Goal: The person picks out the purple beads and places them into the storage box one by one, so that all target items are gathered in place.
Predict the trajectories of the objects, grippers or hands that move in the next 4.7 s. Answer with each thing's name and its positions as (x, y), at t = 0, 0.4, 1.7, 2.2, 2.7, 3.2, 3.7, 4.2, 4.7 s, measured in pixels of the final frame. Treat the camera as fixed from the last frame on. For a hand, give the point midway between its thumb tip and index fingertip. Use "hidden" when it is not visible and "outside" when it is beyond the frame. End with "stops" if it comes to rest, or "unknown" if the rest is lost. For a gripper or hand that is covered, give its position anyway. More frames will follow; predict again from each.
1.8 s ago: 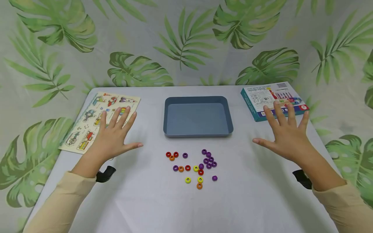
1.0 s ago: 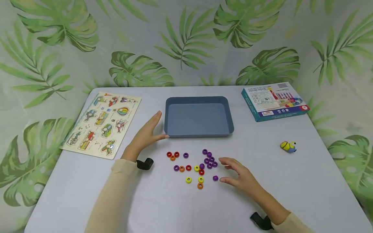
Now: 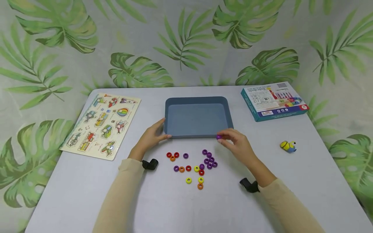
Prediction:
purple bead: (219, 137) (210, 117) (209, 124) stops
purple bead: (209, 155) (209, 155) (209, 155) (210, 153) (214, 118) (209, 118) stops
right hand: (219, 138) (211, 117) (211, 149) (210, 152) (215, 118) (210, 117) (210, 116) (207, 147) (206, 151)

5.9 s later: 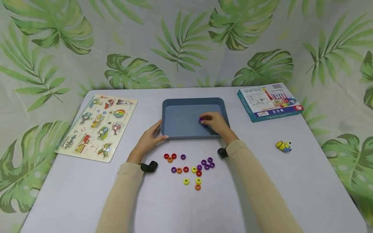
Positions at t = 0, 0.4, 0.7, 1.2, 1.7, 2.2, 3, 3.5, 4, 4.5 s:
purple bead: (183, 157) (183, 157) (183, 157) (183, 157) (188, 142) (199, 123) stops
purple bead: (210, 160) (210, 160) (210, 160) (210, 160) (210, 160) (210, 160) (210, 160) (210, 160) (210, 159) (211, 122)
right hand: (203, 120) (200, 120) (194, 133) (185, 155) (190, 143) (200, 123) (205, 126) (211, 155) (211, 156) (212, 123)

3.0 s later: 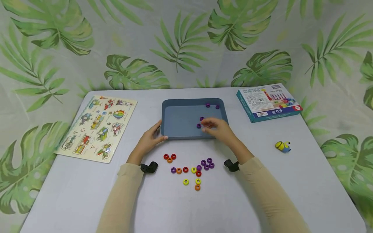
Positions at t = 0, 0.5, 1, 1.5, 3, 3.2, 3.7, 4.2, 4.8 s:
purple bead: (209, 161) (209, 161) (209, 159) (210, 122) (204, 126) stops
purple bead: (203, 163) (203, 163) (203, 163) (203, 163) (203, 163) (203, 162) (203, 147) (204, 122) (205, 121)
right hand: (204, 127) (211, 156) (211, 157) (212, 123) (206, 159) (205, 160) (205, 146) (205, 124) (208, 123)

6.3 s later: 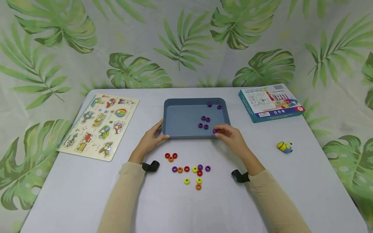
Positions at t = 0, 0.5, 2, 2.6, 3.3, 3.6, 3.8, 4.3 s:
purple bead: (215, 131) (208, 120) (209, 123) stops
purple bead: (207, 169) (207, 169) (207, 169) (209, 142) (203, 119) stops
right hand: (217, 132) (209, 120) (208, 167) (211, 143) (204, 119) (205, 120) (205, 118) (205, 146)

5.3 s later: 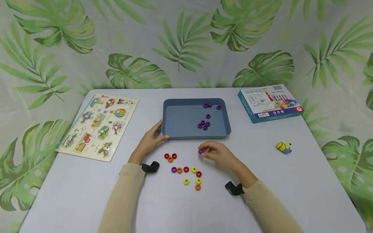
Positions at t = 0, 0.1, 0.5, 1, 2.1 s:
purple bead: (200, 151) (202, 140) (200, 126) (200, 126) (208, 124)
right hand: (203, 151) (204, 140) (202, 125) (203, 125) (176, 170)

